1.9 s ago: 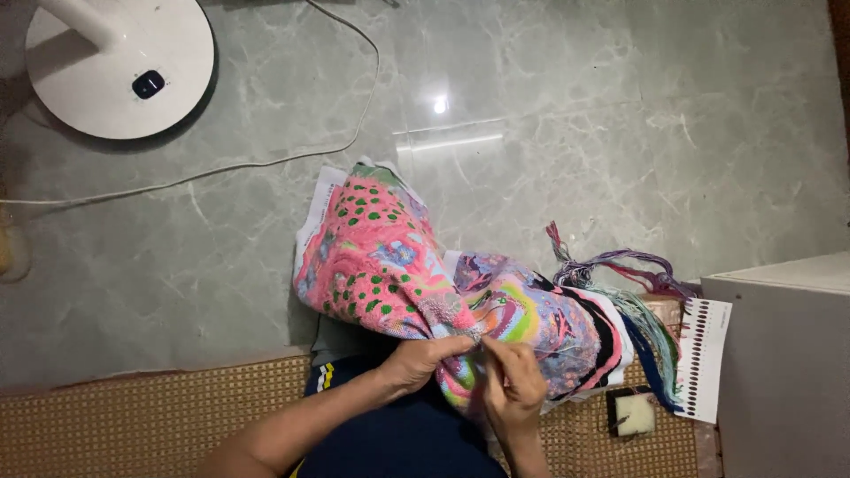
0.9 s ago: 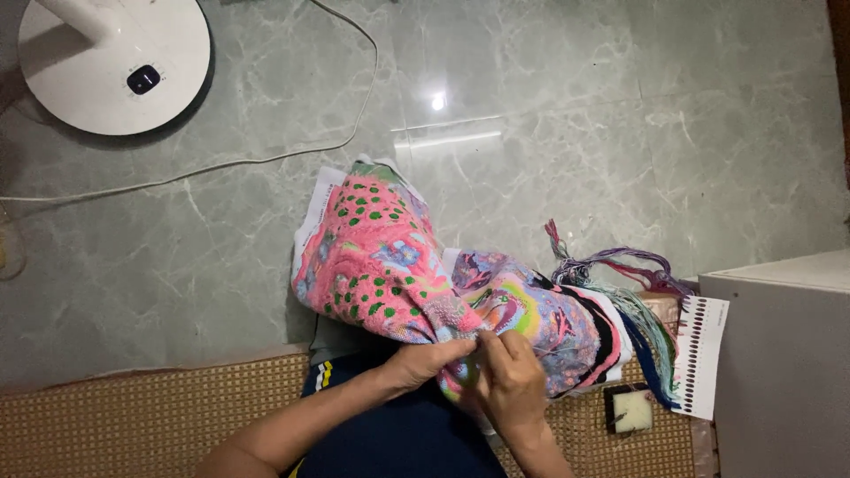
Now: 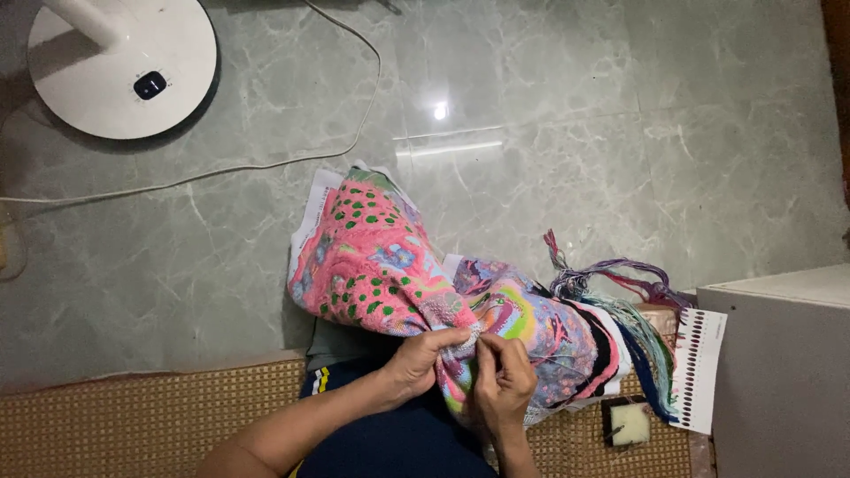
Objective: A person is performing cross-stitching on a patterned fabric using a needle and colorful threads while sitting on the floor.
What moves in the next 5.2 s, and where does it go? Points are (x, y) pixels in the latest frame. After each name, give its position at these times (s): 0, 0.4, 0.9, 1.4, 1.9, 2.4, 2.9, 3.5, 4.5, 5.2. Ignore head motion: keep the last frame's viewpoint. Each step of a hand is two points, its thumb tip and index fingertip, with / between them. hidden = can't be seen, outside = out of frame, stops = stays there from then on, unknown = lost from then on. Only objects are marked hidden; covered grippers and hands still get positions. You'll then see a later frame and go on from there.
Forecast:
colorful cross-stitch fabric: (446, 297) (446, 297) (447, 297) (446, 298) (456, 305) (453, 296) (412, 284) (417, 284) (422, 280) (422, 278)
needle with white thread: (477, 337) (477, 339) (479, 336) (475, 336) hidden hidden hidden (422, 336) hidden (498, 241)
left hand: (463, 336)/(470, 336) (463, 336)/(469, 337) (465, 339)/(472, 339) (459, 358)/(467, 347) (462, 349)/(458, 326) (440, 353)/(449, 337) (417, 348)/(417, 309) (419, 350)/(415, 321) (420, 358)/(423, 319) (425, 359)/(427, 320)
right hand: (482, 346)/(480, 338) (481, 345)/(479, 338) (485, 341)/(481, 338) (487, 336)/(486, 327) (573, 308)/(581, 324) (588, 405)/(588, 419) (463, 345)/(461, 319) (423, 350)/(420, 327) (716, 173)/(691, 181) (502, 238)/(501, 243)

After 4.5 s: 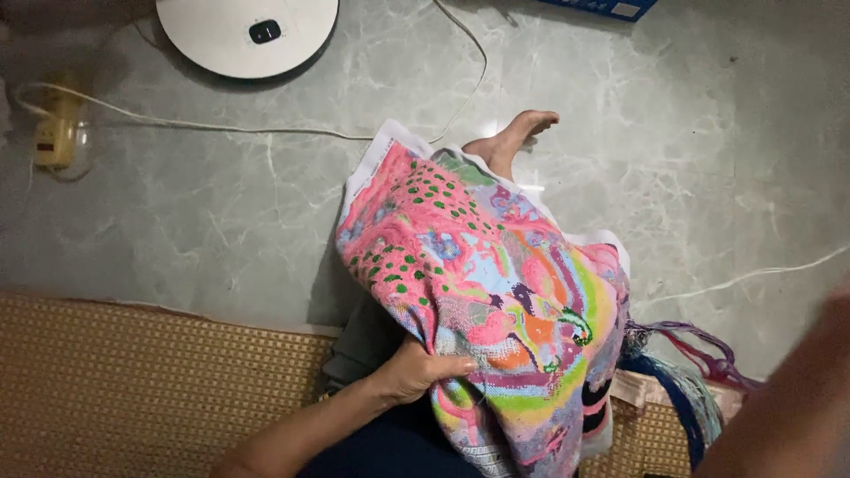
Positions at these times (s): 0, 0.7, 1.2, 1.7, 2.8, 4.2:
needle with white thread: hidden (579, 263) (687, 220) (510, 382) (493, 362) (487, 358)
left hand: (467, 369)/(476, 328) (471, 371)/(480, 330) (472, 373)/(482, 345) (474, 369)/(480, 346) (479, 365)/(482, 330) (478, 369)/(482, 337)
right hand: (835, 249)/(801, 253) (585, 261)/(583, 266) (693, 214)/(695, 222) (517, 391)/(515, 380) (504, 384)/(501, 361) (487, 364)/(493, 351)

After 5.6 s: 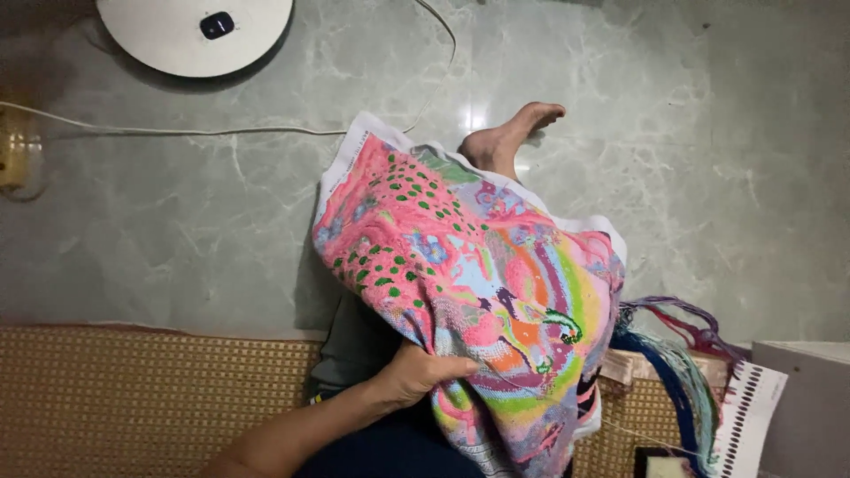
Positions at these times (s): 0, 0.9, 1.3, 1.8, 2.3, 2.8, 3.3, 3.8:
left hand: (469, 370)/(476, 330) (469, 373)/(476, 339) (469, 371)/(476, 343) (469, 373)/(474, 335) (474, 373)/(479, 343) (468, 363)/(478, 344) (467, 364)/(479, 351) (473, 372)/(481, 351)

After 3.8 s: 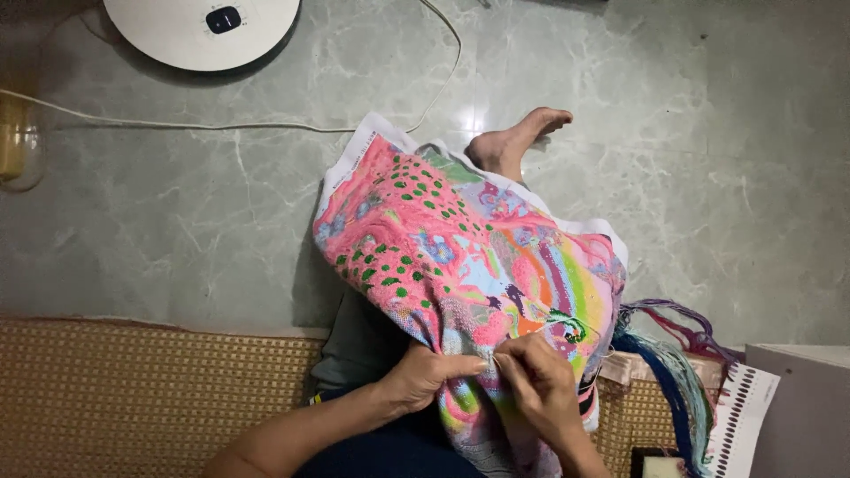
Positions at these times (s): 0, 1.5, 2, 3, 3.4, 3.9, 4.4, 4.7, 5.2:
needle with white thread: (493, 356) (493, 344) (634, 212) (500, 346) stops
left hand: (478, 370)/(485, 349) (466, 365)/(475, 343) (483, 363)/(491, 339) (484, 352)/(488, 317) (484, 353)/(486, 318) (488, 352)/(489, 331) (489, 350)/(491, 334) (486, 350)/(492, 346) (484, 351)/(492, 347)
right hand: (500, 361)/(497, 357) (497, 344)/(497, 348) (646, 207)/(651, 217) (510, 367)/(509, 345) (510, 366)/(508, 346) (506, 364)/(508, 347) (507, 358)/(510, 344) (508, 360)/(512, 348) (504, 361)/(506, 352)

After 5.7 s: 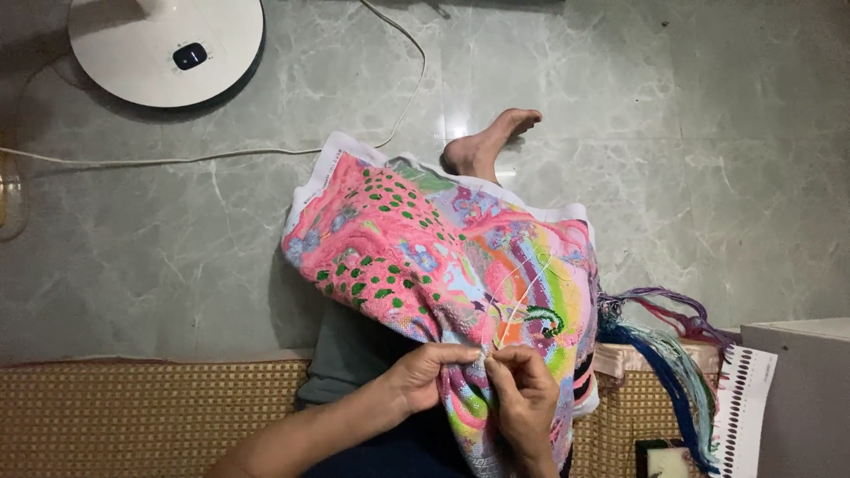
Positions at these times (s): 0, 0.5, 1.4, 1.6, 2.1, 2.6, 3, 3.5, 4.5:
needle with white thread: (486, 355) (486, 355) (483, 357) (483, 358) (483, 359) (490, 361) (490, 359) (477, 347) (589, 351)
left hand: (471, 356)/(477, 357) (471, 357)/(477, 349) (469, 358)/(473, 337) (469, 359)/(475, 344) (468, 360)/(476, 357) (473, 361)/(479, 350) (476, 368)/(479, 340) (475, 363)/(469, 329) (471, 368)/(479, 343)
right hand: (489, 366)/(493, 359) (490, 370)/(491, 358) (488, 376)/(483, 365) (488, 376)/(484, 365) (488, 375)/(484, 363) (496, 373)/(491, 373) (496, 369)/(495, 363) (471, 369)/(477, 350) (523, 384)/(529, 349)

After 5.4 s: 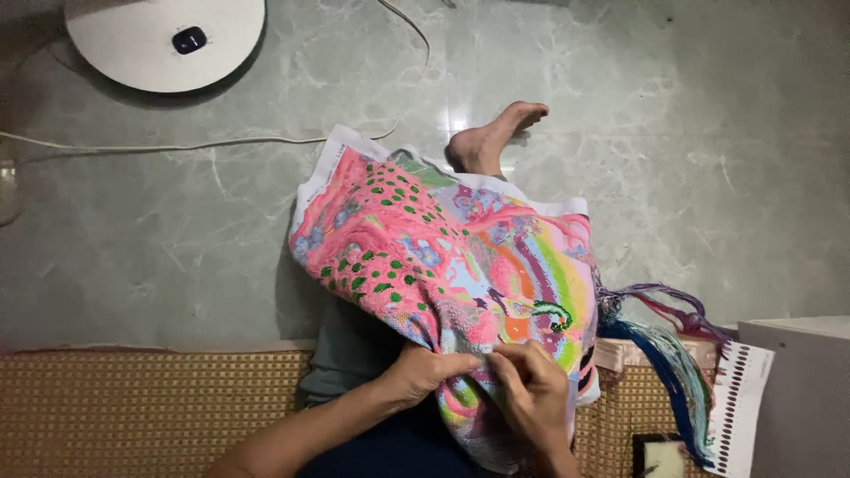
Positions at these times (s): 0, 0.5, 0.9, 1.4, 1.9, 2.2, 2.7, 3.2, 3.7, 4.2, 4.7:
needle with white thread: (489, 355) (535, 372) (572, 386) (486, 355) (486, 353) (487, 349) (496, 354) (492, 353) (491, 351) (492, 351) (487, 357)
right hand: (494, 361)/(496, 353) (556, 438)/(557, 432) (571, 407)/(570, 390) (498, 377)/(493, 355) (497, 371)/(494, 351) (486, 362)/(489, 345) (504, 367)/(509, 353) (498, 377)/(499, 354) (498, 367)/(499, 349) (495, 362)/(499, 350) (490, 368)/(492, 357)

